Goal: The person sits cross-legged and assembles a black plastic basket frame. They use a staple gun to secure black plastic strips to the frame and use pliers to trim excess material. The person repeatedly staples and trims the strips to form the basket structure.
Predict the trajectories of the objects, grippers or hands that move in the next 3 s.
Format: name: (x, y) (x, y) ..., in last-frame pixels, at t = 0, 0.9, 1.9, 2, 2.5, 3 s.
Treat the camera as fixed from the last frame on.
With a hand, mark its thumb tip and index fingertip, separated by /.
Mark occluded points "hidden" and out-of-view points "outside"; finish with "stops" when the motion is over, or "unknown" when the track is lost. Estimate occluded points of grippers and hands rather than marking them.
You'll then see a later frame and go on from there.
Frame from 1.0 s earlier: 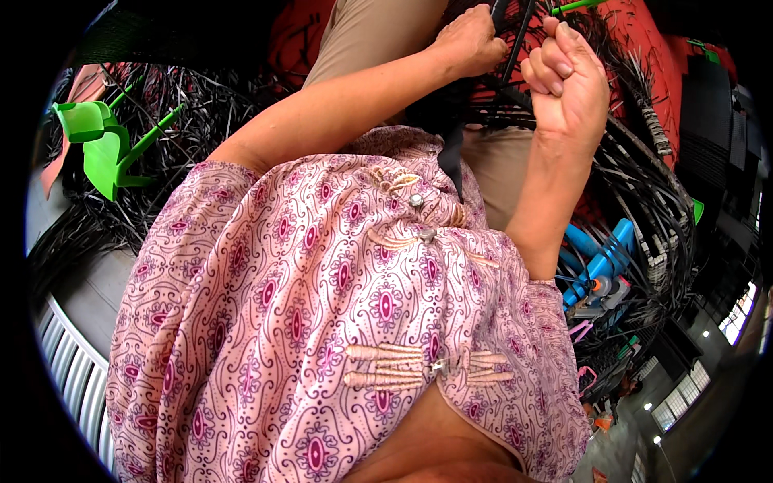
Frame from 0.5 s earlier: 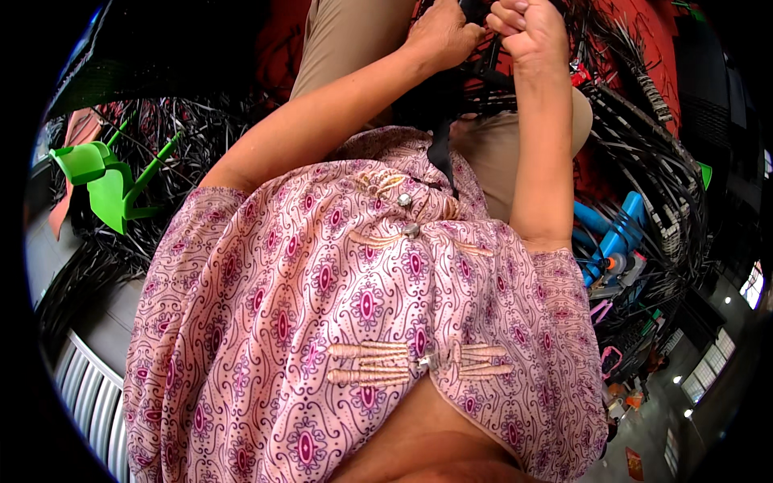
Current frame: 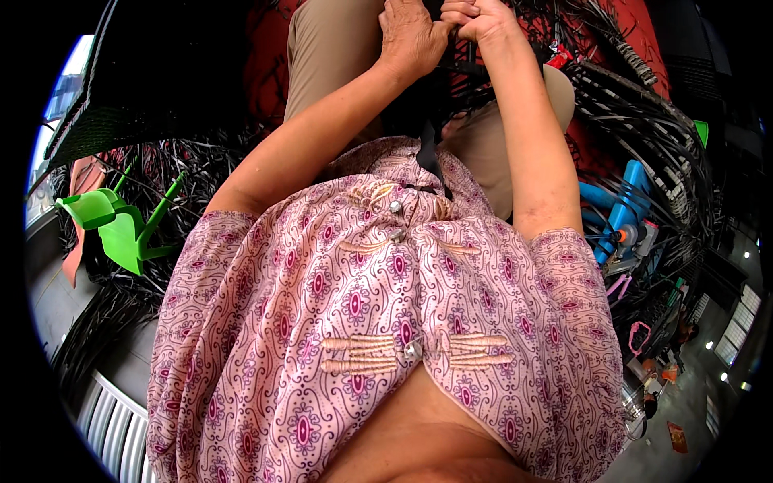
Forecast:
black plastic basket frame: (457, 54) (456, 64) (484, 46) (483, 45) (483, 30) (471, 32)
thin black plastic strip: (452, 30) (434, 31) (460, 59) (459, 56) (438, 45) (443, 11)
left hand: (444, 19)/outside (438, 68)/(454, 45) (461, 61)/(439, 43) (480, 54)/(445, 46) (503, 41)/(459, 54) outside
right hand: outside outside/(411, 2) (444, 78)/(449, 71) (438, 80)/(443, 71) (427, 53)/(431, 51) (431, 25)/(443, 33)

